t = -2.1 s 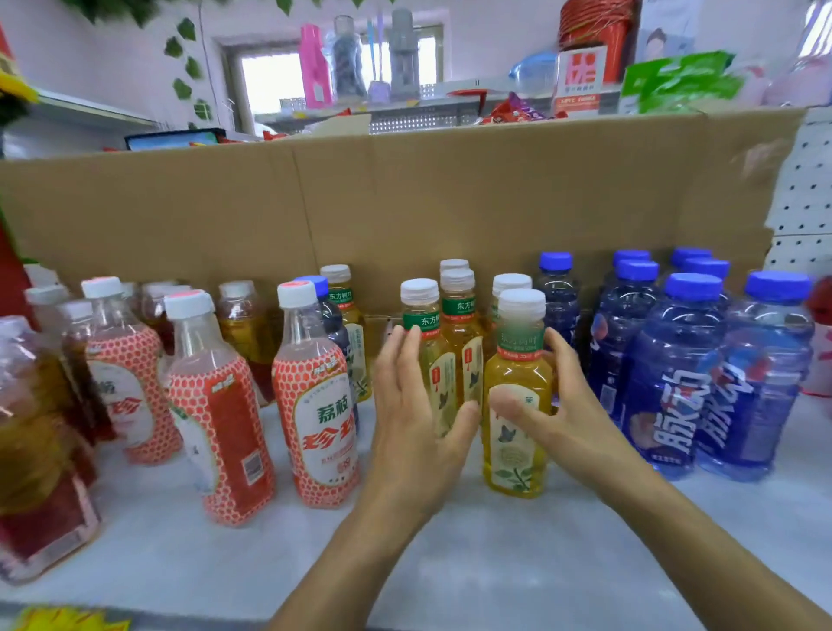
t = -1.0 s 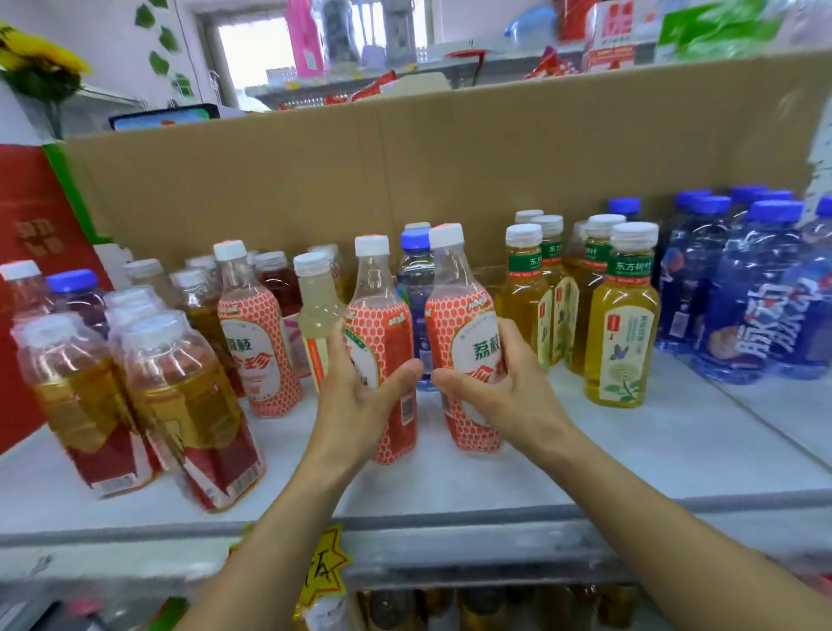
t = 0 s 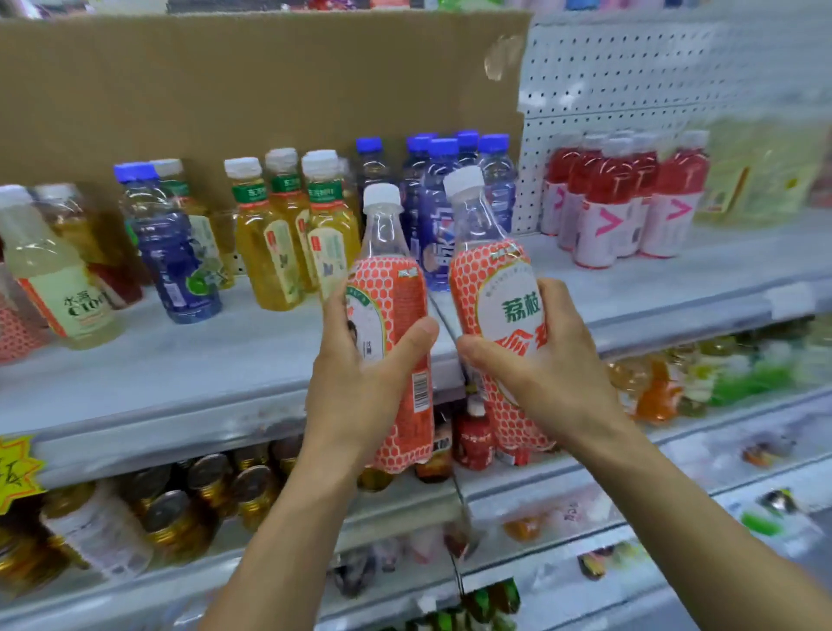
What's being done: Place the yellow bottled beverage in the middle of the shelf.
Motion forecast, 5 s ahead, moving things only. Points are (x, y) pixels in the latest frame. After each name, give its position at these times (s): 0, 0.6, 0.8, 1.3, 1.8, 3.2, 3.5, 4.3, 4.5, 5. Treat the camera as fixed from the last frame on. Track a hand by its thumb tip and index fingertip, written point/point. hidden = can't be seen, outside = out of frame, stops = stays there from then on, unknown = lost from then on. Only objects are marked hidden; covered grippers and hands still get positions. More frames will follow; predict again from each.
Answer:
red-patterned lychee soda bottle: (389, 336) (730, 350) (793, 329) outside outside outside outside hidden hidden hidden
red-patterned lychee soda bottle: (501, 315) outside outside outside outside outside outside hidden hidden hidden
red vitamin water bottle: (637, 198) (637, 198) (637, 198) (637, 198) (637, 198) (637, 198) (637, 198) (637, 198) (637, 198) (656, 188)
left hand: (437, 318)/(370, 273) (811, 339)/(702, 291) outside/(759, 274) outside outside outside outside (693, 241)/(642, 211) (640, 232)/(609, 194) (623, 233)/(599, 184)
right hand: (464, 343)/(505, 289) outside outside outside outside outside outside (736, 219)/(744, 166) (688, 213)/(701, 164) (666, 206)/(683, 167)

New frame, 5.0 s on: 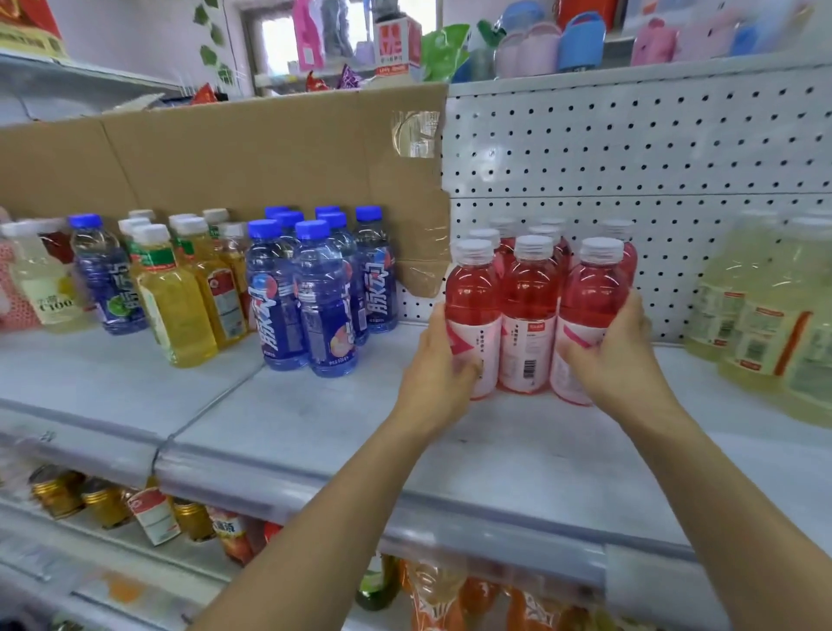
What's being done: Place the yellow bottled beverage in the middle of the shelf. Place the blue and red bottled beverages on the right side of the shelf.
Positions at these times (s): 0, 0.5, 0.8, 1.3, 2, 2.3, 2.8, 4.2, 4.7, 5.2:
yellow tea bottle with green neck: (173, 297) (173, 297) (173, 297) (170, 298) (155, 295) stops
yellow tea bottle with green neck: hidden hidden (84, 281) (115, 281) (142, 272) stops
blue bottle with peach label: (274, 297) (274, 297) (274, 297) (274, 297) (274, 297) (274, 297) (274, 297) (270, 305) (295, 305) (284, 289)
blue bottle with peach label: (324, 299) (324, 299) (324, 299) (324, 299) (324, 299) (320, 299) (325, 287) (360, 319) (380, 315) (376, 317)
blue bottle with peach label: hidden hidden (273, 267) (273, 267) (273, 267) (273, 265) (290, 269) hidden hidden hidden
left hand: (475, 363)/(452, 293) (319, 392)/(321, 362) (134, 361)/(138, 333) (137, 337)/(118, 279) (218, 213)/(225, 181) (277, 205)/(285, 194) (284, 219)/(290, 205) (272, 346)/(242, 271) (286, 356)/(280, 299) (136, 350)/(142, 312)
right hand: (562, 342)/(623, 290) (352, 387)/(346, 355) (187, 366)/(199, 334) (155, 317)/(194, 278) (291, 213)/(310, 201) (298, 240)/(314, 231) (284, 199)/(319, 185) (305, 325)/(347, 279) (311, 362)/(361, 308) (192, 341)/(209, 287)

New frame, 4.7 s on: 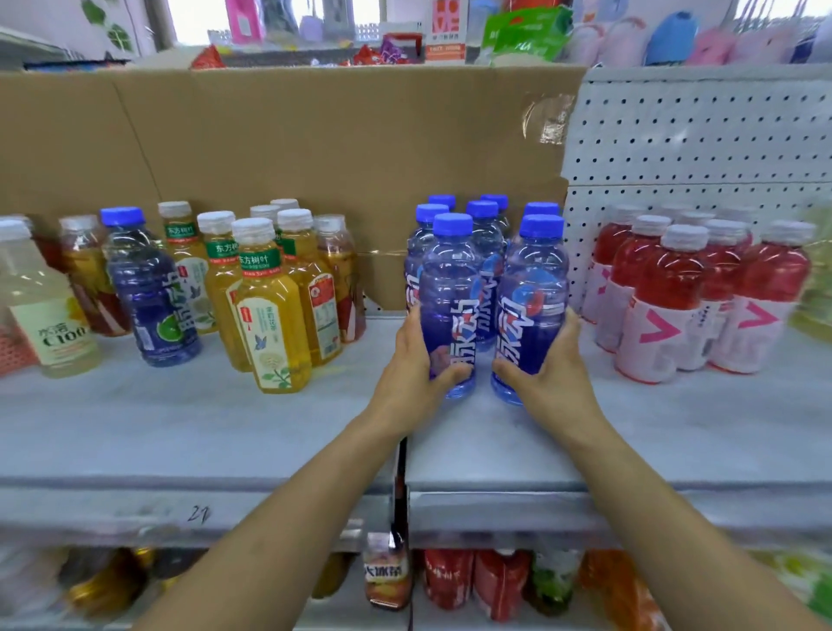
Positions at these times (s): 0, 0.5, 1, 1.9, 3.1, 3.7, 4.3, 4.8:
pale yellow C100 bottle: (46, 306) (46, 306) (46, 306) (64, 320) (435, 566) (485, 444) (780, 413) outside
blue bottle with lime label: (150, 290) (150, 290) (150, 290) (130, 316) (604, 536) (550, 342) stops
blue bottle with peach label: (450, 307) (435, 291) stops
blue bottle with peach label: (530, 310) (513, 313) stops
left hand: (469, 365)/(438, 300) (321, 379)/(307, 331) (96, 331)/(65, 290) (83, 329)/(67, 302) (473, 558)/(445, 520) (525, 430)/(484, 410) outside/(771, 378) outside
right hand: (496, 367)/(546, 303) (385, 360)/(410, 292) (112, 353)/(152, 280) (82, 339)/(145, 301) (546, 554)/(594, 494) (516, 381)/(553, 330) (831, 499)/(746, 420) outside

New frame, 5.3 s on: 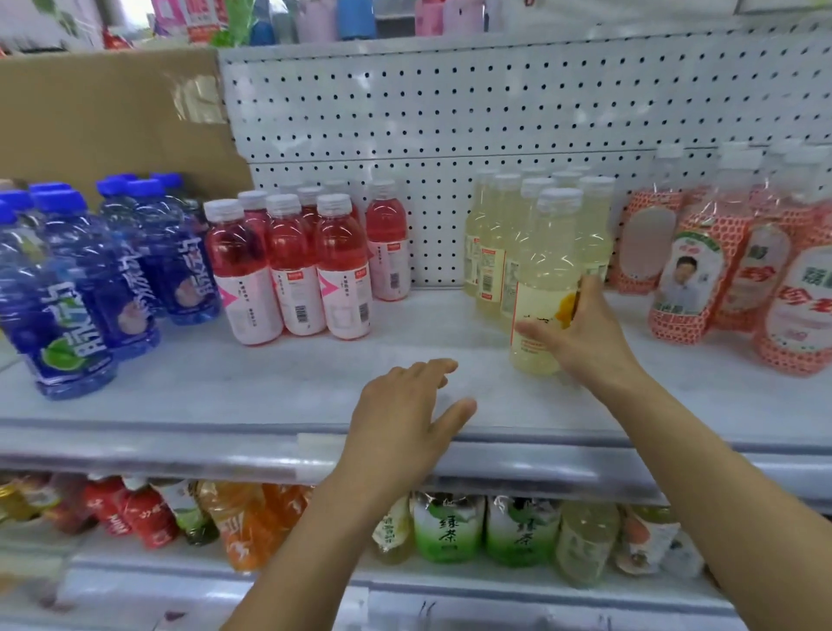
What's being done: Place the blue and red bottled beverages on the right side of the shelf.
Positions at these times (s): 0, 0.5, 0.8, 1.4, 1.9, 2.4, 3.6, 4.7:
left hand: (471, 393)/(455, 349) (370, 491)/(357, 420) outside outside outside outside outside outside
right hand: (515, 323)/(555, 284) (427, 438)/(437, 374) outside/(167, 603) outside outside outside outside outside

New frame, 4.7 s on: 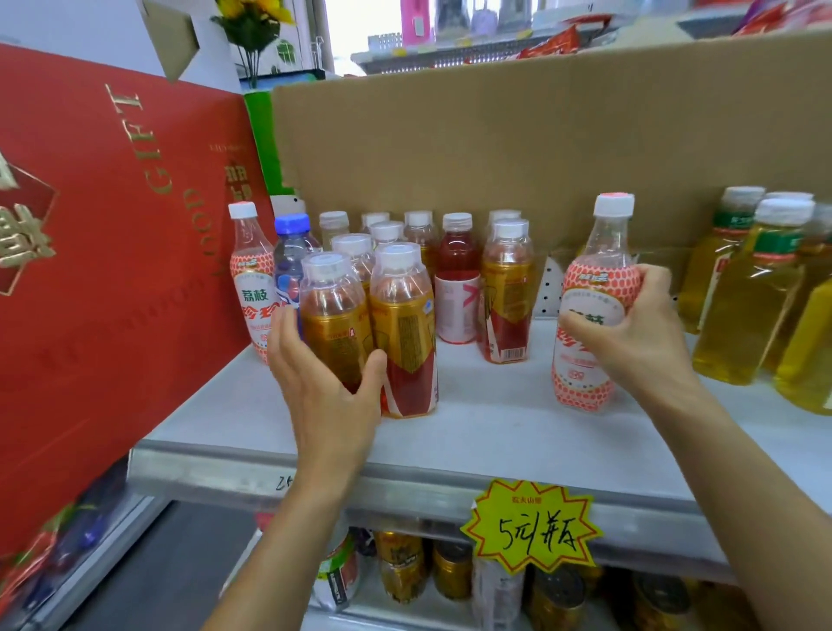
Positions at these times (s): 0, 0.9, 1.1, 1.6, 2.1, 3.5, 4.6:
red-patterned lychee soda bottle: (594, 307) (599, 310) (600, 308) (680, 333) (659, 331) hidden hidden
red vitamin water bottle: (456, 280) (452, 285) (455, 305) (561, 337) (560, 341) hidden outside
left hand: (382, 352)/(298, 302) (460, 237)/(461, 214) (468, 246)/(470, 231) (601, 260)/(591, 232) (612, 357)/(566, 306) unknown
right hand: (555, 314)/(615, 272) (566, 317)/(624, 266) (567, 317)/(617, 264) (639, 342)/(689, 288) (612, 362)/(659, 318) unknown

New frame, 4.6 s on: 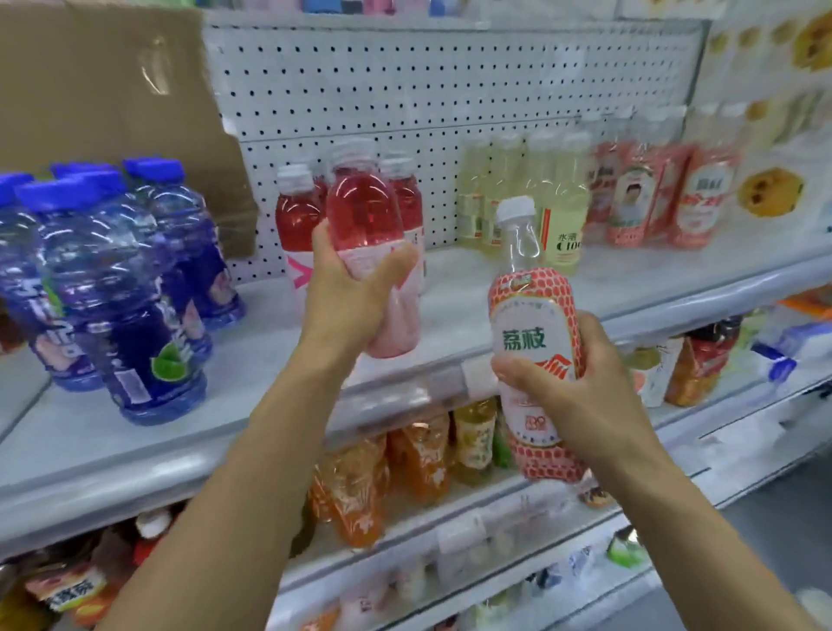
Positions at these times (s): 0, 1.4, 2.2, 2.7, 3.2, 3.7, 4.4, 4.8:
red-patterned lychee soda bottle: (537, 345) (684, 186) hidden hidden hidden hidden hidden hidden
pale yellow C100 bottle: (567, 208) (576, 204) (645, 207) hidden hidden hidden hidden hidden
left hand: (411, 250)/(361, 218) (578, 239)/(537, 191) (580, 487)/(529, 449) outside outside outside outside outside
right hand: (495, 361)/(532, 324) (669, 225)/(693, 187) (571, 457)/(538, 420) outside outside outside outside outside

